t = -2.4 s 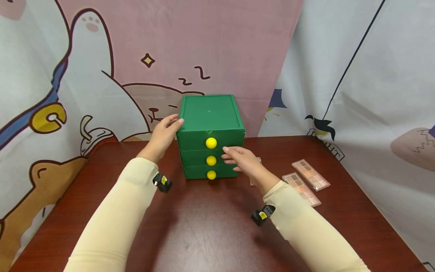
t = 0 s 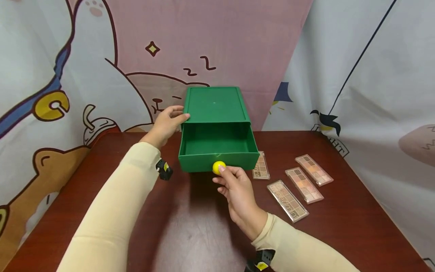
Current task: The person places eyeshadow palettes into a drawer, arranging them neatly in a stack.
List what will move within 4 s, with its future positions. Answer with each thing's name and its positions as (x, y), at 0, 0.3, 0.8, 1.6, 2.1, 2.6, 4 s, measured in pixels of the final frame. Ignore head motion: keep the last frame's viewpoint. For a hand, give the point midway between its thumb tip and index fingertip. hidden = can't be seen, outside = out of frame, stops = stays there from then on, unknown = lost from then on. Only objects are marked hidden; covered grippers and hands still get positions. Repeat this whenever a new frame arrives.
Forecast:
right hand: (226, 168) (225, 173) (226, 176) (254, 184) (304, 160) (332, 153) (327, 177)

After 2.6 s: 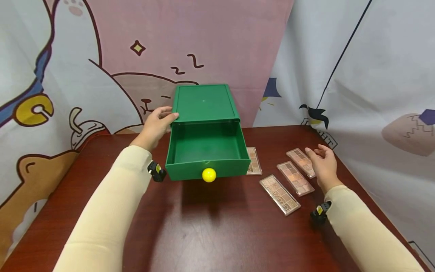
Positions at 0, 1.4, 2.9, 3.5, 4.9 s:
pink eyeshadow palette: (303, 163) (306, 162) (275, 108) (230, 112) (192, 134)
right hand: (320, 146) (317, 170) (286, 114) (246, 114) (204, 131)

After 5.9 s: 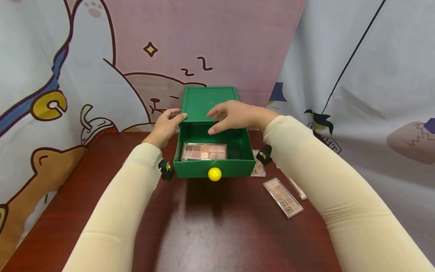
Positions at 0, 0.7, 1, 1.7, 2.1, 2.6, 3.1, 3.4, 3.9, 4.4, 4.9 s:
pink eyeshadow palette: (298, 188) (298, 188) (298, 188) (298, 188) (300, 179) (300, 179) (297, 170) (293, 150) (278, 115) (245, 108) (217, 118)
right hand: (213, 123) (279, 120) (293, 141) (307, 174) (308, 185) (310, 189) (308, 178) (304, 158) (289, 124) (260, 114) (234, 120)

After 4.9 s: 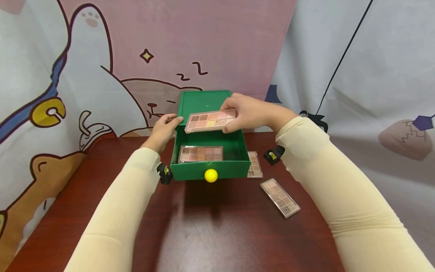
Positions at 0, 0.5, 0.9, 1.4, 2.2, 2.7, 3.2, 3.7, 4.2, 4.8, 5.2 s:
pink eyeshadow palette: (211, 121) (193, 135) (193, 139) (194, 145) (200, 151) stops
brown eyeshadow palette with lettering: (280, 198) (280, 198) (280, 198) (280, 198) (280, 198) (280, 198) (280, 198) (278, 196) (278, 195) (277, 185) (275, 160)
right hand: (227, 122) (211, 132) (209, 135) (208, 138) (240, 108) (273, 143) (282, 176) (285, 195) (285, 200) (285, 189) (283, 165)

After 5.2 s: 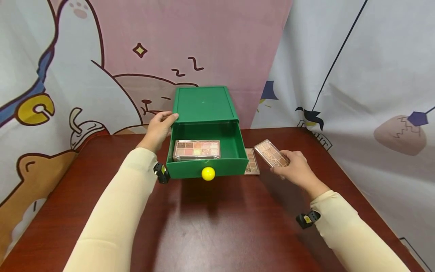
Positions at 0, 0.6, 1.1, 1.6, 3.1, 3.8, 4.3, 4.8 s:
brown eyeshadow palette with lettering: (273, 156) (256, 119) (224, 111) (203, 122) (197, 148) stops
right hand: (281, 161) (265, 125) (233, 114) (211, 123) (198, 129) (254, 112) (257, 140) (256, 159)

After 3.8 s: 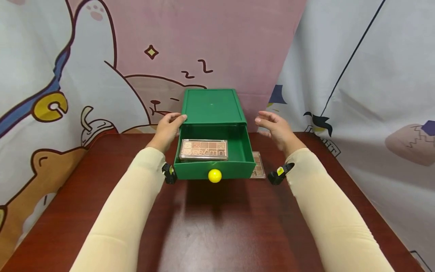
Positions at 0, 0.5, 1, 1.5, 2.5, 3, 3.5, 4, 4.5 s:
brown eyeshadow palette with lettering: (258, 165) (258, 165) (257, 164) (257, 163) (264, 148) (270, 119) (254, 111) (225, 120) (209, 133)
right hand: (262, 115) (264, 144) (263, 163) (262, 167) (270, 150) (277, 122) (262, 116) (234, 120) (216, 134)

